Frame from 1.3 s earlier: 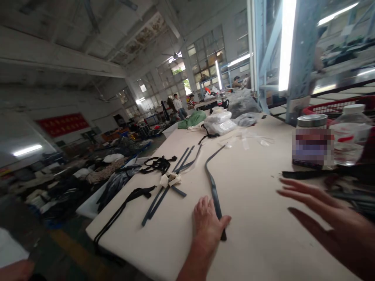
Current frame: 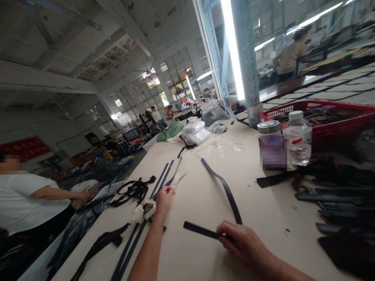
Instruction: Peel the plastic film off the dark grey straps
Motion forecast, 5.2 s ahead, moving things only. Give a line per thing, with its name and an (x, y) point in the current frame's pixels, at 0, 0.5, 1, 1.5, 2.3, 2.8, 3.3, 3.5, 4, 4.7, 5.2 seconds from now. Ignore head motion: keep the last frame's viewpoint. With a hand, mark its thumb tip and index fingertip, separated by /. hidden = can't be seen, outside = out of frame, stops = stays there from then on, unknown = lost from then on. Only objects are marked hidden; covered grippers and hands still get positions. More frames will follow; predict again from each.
dark grey strap: (237, 215) (234, 211) (230, 210) (234, 202) (233, 204) (229, 203) (233, 211) (238, 216) (241, 217) stops
clear plastic film sleeve: (178, 178) (215, 233) (230, 256) (227, 271) outside (204, 207) (176, 204) (166, 203) (161, 211) stops
left hand: (173, 189)/(173, 192) (219, 231)/(218, 230) outside outside outside unknown
right hand: (221, 236)/(220, 239) (226, 226)/(220, 232) (233, 208)/(226, 207) (237, 201)/(232, 200) (238, 204)/(233, 203) (240, 199)/(236, 199) (227, 230)/(223, 230) (224, 240)/(224, 244) stops

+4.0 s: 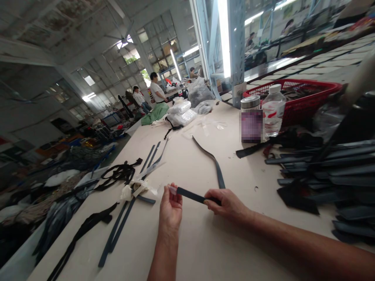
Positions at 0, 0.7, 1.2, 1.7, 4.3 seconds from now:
dark grey strap: (221, 184) (223, 184) (224, 183) (225, 183) (233, 185)

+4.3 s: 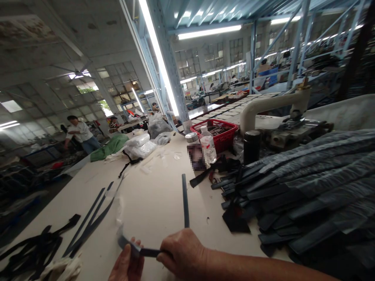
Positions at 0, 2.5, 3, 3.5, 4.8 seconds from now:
dark grey strap: (186, 222) hidden outside outside hidden

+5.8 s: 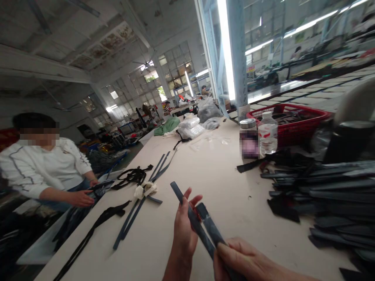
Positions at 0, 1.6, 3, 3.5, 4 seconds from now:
dark grey strap: (202, 233) (229, 209) (237, 214) (188, 208) hidden
clear plastic film sleeve: (212, 231) (230, 214) (231, 224) hidden hidden
left hand: (185, 196)/(188, 190) (232, 221)/(242, 241) unknown
right hand: (214, 233)/(216, 272) (224, 189)/(219, 197) (256, 189)/(249, 199) (174, 194)/(181, 204) (139, 175)/(138, 173)

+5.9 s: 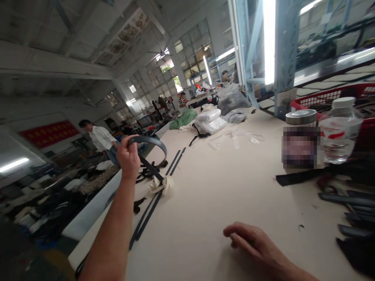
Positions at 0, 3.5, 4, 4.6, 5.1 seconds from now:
dark grey strap: (149, 141) (202, 255) (188, 255) (251, 247) (244, 244)
clear plastic film sleeve: hidden (188, 187) (188, 187) (188, 181) (176, 184)
left hand: (138, 144)/(143, 141) (175, 211)/(178, 202) (161, 215)/(173, 207) (190, 186)/(187, 183) (183, 164)/(183, 169)
right hand: (231, 231)/(225, 232) outside (246, 262)/(232, 280) (236, 220)/(227, 234) (237, 222)/(225, 235)

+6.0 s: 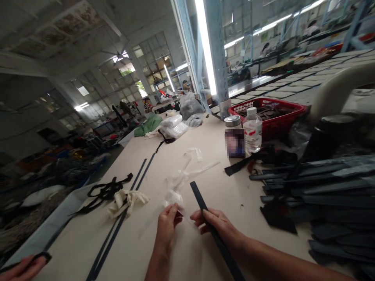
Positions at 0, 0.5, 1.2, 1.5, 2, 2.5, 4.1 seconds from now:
dark grey strap: (217, 238) (211, 233) (215, 224) (213, 229) (227, 229) (228, 235) (225, 223)
clear plastic film sleeve: (173, 201) (181, 203) (180, 200) (181, 203) (194, 198) (202, 224) (207, 209)
left hand: (177, 202)/(180, 207) (189, 211)/(192, 212) (186, 211)/(188, 210) (200, 220)/(201, 214) (188, 220)/(192, 221) (197, 232)/(191, 240) unknown
right hand: (203, 208)/(194, 218) (199, 218)/(191, 225) (202, 205)/(194, 208) (202, 211)/(193, 217) (207, 192)/(201, 196) (206, 193)/(199, 196) (209, 191)/(202, 193)

